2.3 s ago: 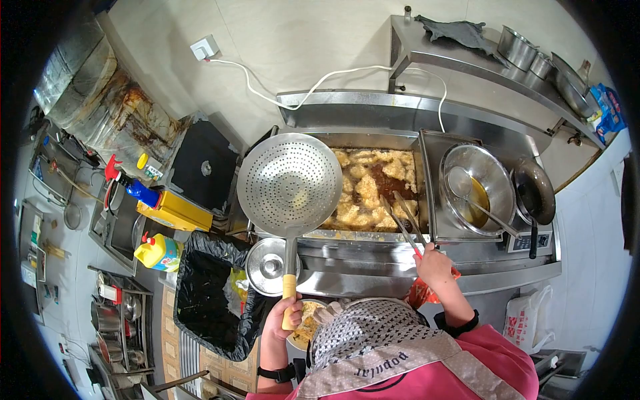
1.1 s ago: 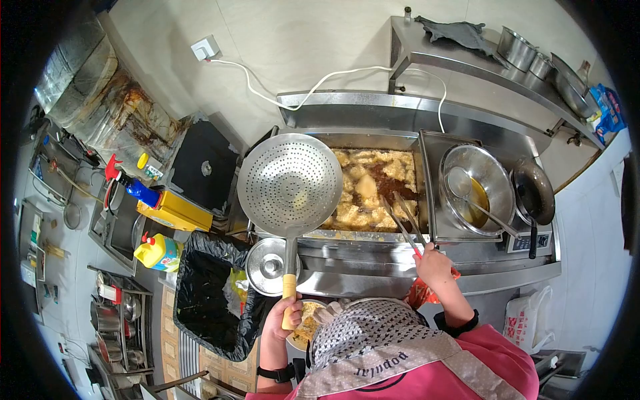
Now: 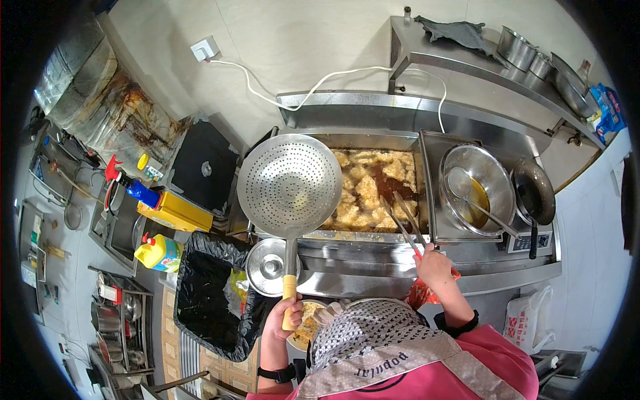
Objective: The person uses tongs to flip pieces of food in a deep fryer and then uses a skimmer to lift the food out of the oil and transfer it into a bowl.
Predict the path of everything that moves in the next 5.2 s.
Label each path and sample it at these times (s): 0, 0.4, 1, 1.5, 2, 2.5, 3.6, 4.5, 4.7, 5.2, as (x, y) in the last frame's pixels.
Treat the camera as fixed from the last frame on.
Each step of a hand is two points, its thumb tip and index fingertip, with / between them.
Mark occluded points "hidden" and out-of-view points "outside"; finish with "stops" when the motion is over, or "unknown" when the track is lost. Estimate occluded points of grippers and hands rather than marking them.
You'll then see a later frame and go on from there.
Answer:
metal tongs with red grips: (409, 228) (409, 228) (409, 228) (409, 228) (404, 205) (390, 206) (393, 212) (389, 211) (390, 213) (383, 176)
right hand: (415, 258)/(430, 252) (415, 258)/(430, 253) (415, 258)/(430, 253) (415, 258)/(430, 253) (414, 225)/(428, 222) (403, 223)/(412, 221) (406, 231)/(416, 229) (404, 228)/(413, 223) (408, 228)/(419, 224) (400, 185)/(404, 183)

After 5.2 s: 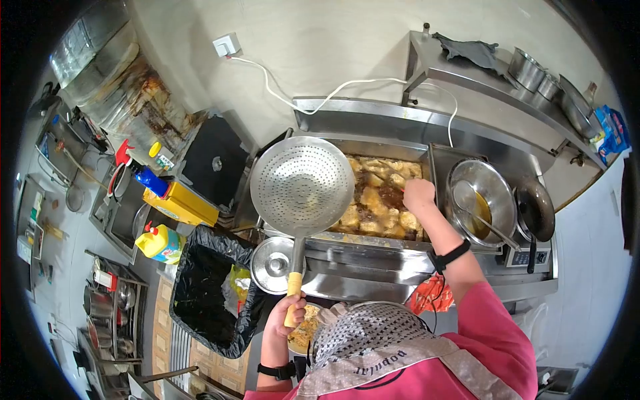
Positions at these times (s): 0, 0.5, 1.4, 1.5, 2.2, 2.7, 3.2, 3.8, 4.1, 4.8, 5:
metal tongs with red grips: (393, 184) (392, 176) (415, 213) (416, 209) (415, 204) (413, 210) (417, 217) (434, 233) (427, 216) (426, 222) (420, 205)
right hand: (409, 194)/(412, 192) (407, 193)/(413, 192) (427, 231)/(437, 229) (429, 231)/(438, 230) (423, 219)/(431, 215) (422, 231)/(430, 233) (424, 236)/(433, 236) (454, 244)/(453, 239) (449, 233)/(449, 222) (448, 222)/(448, 221) (451, 219)/(448, 208)

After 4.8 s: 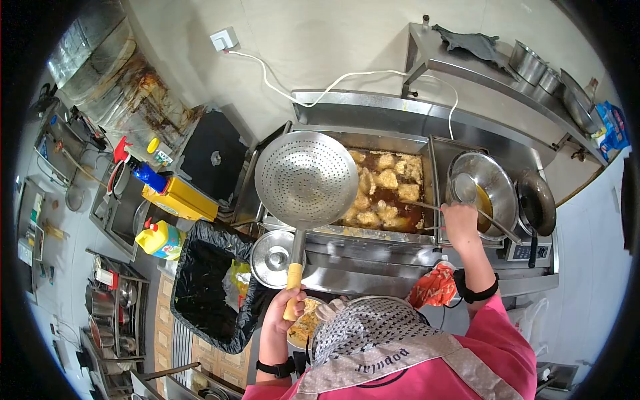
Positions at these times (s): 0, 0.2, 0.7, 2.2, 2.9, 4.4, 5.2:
perforated metal skimmer with wooden handle: (306, 191) (306, 191) (306, 191) (293, 164) (285, 170) (292, 197) (292, 197)
metal tongs with red grips: (427, 215) (421, 198) (420, 205) (349, 204) (375, 202) (389, 175) (367, 164)
right hand: (449, 215)/(449, 214) (452, 211)/(449, 201) (445, 216)/(442, 204) (368, 222)/(367, 210) (396, 225)/(400, 213) (406, 191)/(405, 181) (402, 186)/(399, 170)

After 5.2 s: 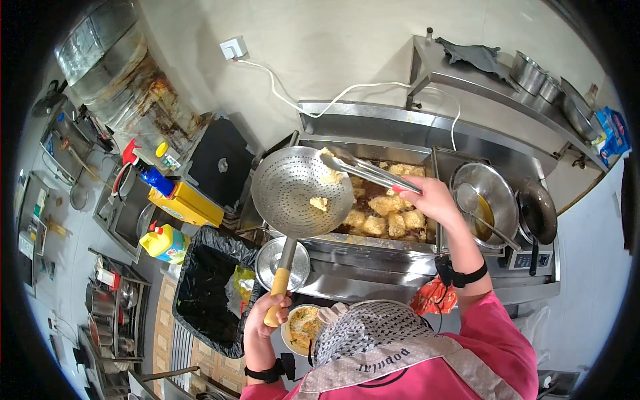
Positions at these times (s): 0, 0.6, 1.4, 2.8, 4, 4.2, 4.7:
metal tongs with red grips: (372, 174) (375, 170) (399, 183) (387, 207) (403, 222) (403, 217) (409, 214)
curved battered fried strip: (330, 167) (309, 187) (309, 188) (314, 186) stops
right hand: (405, 195)/(402, 180) (394, 184)/(391, 174) (423, 205)/(424, 196) (406, 226)/(411, 216) (418, 240)/(425, 224) (417, 237)/(426, 225) (425, 234)/(433, 232)

